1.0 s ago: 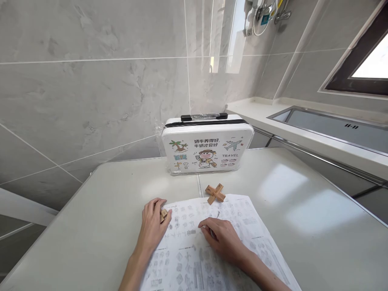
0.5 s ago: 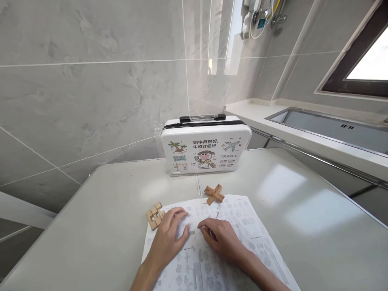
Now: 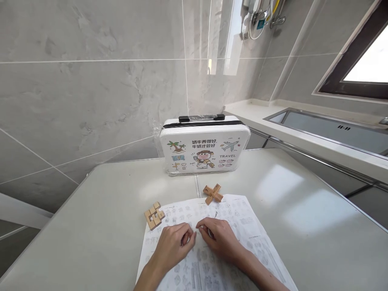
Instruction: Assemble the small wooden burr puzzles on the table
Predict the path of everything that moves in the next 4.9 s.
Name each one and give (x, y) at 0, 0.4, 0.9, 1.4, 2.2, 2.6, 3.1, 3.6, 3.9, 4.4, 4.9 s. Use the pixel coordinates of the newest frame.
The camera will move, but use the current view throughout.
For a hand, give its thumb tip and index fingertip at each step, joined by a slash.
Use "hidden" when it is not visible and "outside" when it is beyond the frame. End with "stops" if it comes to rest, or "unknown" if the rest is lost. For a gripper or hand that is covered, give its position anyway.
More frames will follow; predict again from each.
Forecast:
flat wooden slat with open notch: (213, 194) (213, 194) (213, 194) (211, 193) (204, 213) (199, 227) (198, 224) (198, 229) (198, 228) (196, 236) (195, 234)
flat wooden slat with T-shaped slot: (213, 195) (213, 195) (213, 195) (211, 195) (200, 214) (194, 230) (191, 229) (190, 234) (190, 232) (189, 238) (190, 234)
flat wooden slat with closed slot: (213, 194) (213, 194) (213, 194) (213, 193) (203, 215) (199, 231) (198, 229) (197, 232) (197, 231) (196, 236) (196, 232)
left hand: (192, 233)/(186, 244) (192, 233)/(187, 244) (193, 232)/(187, 243) (193, 232)/(187, 243) (195, 232)/(188, 239) (206, 255)/(192, 209) (203, 244)/(193, 210) (205, 246)/(193, 214) (203, 246)/(192, 213) (203, 249)/(192, 215) (203, 244)/(190, 214)
right hand: (203, 229)/(198, 231) (203, 228)/(198, 231) (206, 217)/(206, 217) (211, 209)/(212, 194) (213, 208)/(211, 221) (207, 218)/(212, 233) (204, 221)/(202, 221) (204, 224)/(200, 223) (204, 224)/(200, 224) (202, 227)/(198, 226) (205, 225)/(199, 220)

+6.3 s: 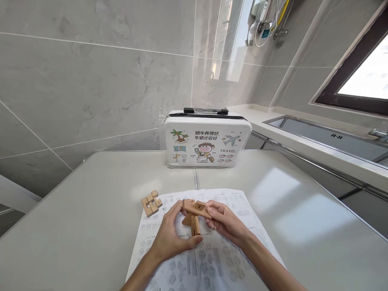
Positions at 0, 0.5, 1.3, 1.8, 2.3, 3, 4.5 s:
flat wooden slat with open notch: (197, 209) (201, 197) (194, 200) (194, 200) (194, 200) (194, 200) (199, 213)
flat wooden slat with T-shaped slot: (188, 221) (179, 204) (187, 209) (201, 215) (199, 219) (197, 226) (197, 221)
flat wooden slat with closed slot: (195, 223) (184, 204) (190, 208) (196, 213) (202, 215) (203, 218) (196, 231)
left hand: (203, 236)/(195, 204) (172, 198)/(191, 201) (188, 211)/(197, 201) (201, 234)/(203, 210) (200, 220)/(205, 209) (199, 213)/(203, 213) (203, 236)/(199, 208)
right hand: (208, 208)/(204, 211) (207, 199)/(206, 200) (208, 206)/(205, 196) (200, 221)/(193, 209) (202, 218)/(195, 212) (203, 220)/(195, 215) (204, 208)/(196, 205)

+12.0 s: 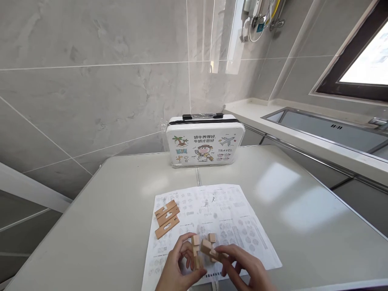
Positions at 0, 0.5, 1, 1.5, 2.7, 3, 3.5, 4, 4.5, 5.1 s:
notched wooden block: (196, 251) (199, 255) (197, 252) (197, 252) (202, 265) (202, 263) (202, 261) (202, 259) (200, 267) (221, 214)
notched wooden block: (210, 251) (198, 257) (197, 245) (196, 245) (199, 259) (200, 257) (199, 255) (199, 256) (198, 264) (220, 213)
notched wooden block: (213, 241) (213, 241) (213, 241) (212, 254) (206, 262) (206, 259) (206, 258) (204, 261) (201, 267) (221, 214)
left hand: (206, 268)/(196, 236) (205, 281)/(197, 239) (206, 271)/(196, 238) (205, 267)/(195, 236) (210, 284)/(202, 250) (212, 284)/(202, 248) (211, 282)/(202, 247) (212, 278)/(204, 248) outside/(201, 247) (209, 282)/(205, 244)
right hand: (222, 261)/(213, 252) (208, 254)/(204, 253) (217, 247)/(216, 240) (214, 259)/(210, 254) (210, 266)/(209, 263) (212, 264)/(210, 262) (211, 264)/(209, 259) (207, 265)/(206, 262) (207, 264)/(206, 271) (226, 216)/(230, 233)

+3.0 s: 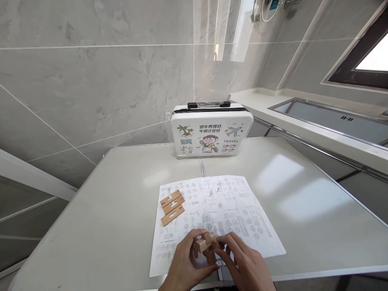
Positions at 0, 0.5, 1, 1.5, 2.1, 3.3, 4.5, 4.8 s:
flat wooden slat with open notch: (170, 198) (170, 198) (170, 198) (170, 198) (170, 198) (170, 198) (183, 199) (205, 208)
flat wooden slat with T-shaped slot: (173, 205) (173, 205) (173, 205) (173, 205) (173, 205) (173, 205) (186, 205) (209, 214)
flat wooden slat with closed slot: (173, 215) (173, 215) (173, 215) (173, 215) (173, 215) (173, 215) (184, 219) (205, 230)
notched wooden block: (208, 248) (207, 246) (208, 244) (207, 251) (227, 202) (240, 177) stops
notched wooden block: (206, 242) (205, 241) (206, 242) (205, 249) (225, 202) (240, 177) stops
notched wooden block: (214, 244) (213, 243) (211, 247) (208, 251) (227, 203) (241, 176) stops
left hand: (217, 267)/(207, 235) (216, 265)/(206, 233) (217, 261)/(209, 234) (214, 275)/(206, 233) (216, 265)/(210, 231) (200, 240)/(202, 237) (181, 221)/(178, 201) (202, 232)/(199, 209)
right hand: (219, 249)/(215, 247) (217, 249)/(214, 244) (214, 250)/(211, 247) (213, 249)/(212, 256) (232, 205)/(235, 221) (241, 220)/(243, 231) unknown

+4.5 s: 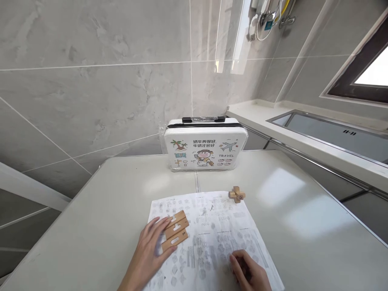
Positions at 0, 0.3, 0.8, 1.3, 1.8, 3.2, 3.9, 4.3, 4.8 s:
flat wooden slat with open notch: (175, 219) (196, 231) (198, 236) (183, 245) (186, 257) (184, 260) (184, 258) (182, 262) (182, 262)
flat wooden slat with T-shaped slot: (176, 228) (198, 241) (200, 249) stops
flat wooden slat with closed slot: (175, 241) (196, 256) (199, 267) (211, 250) (204, 247) (196, 250) (191, 253) stops
left hand: (172, 243)/(170, 219) (193, 258)/(191, 230) (195, 238)/(191, 241) (177, 249)/(181, 252) (186, 259)/(190, 264) (189, 261)/(192, 268) (187, 259)/(192, 254) (188, 262)/(192, 256) (187, 263)/(191, 254)

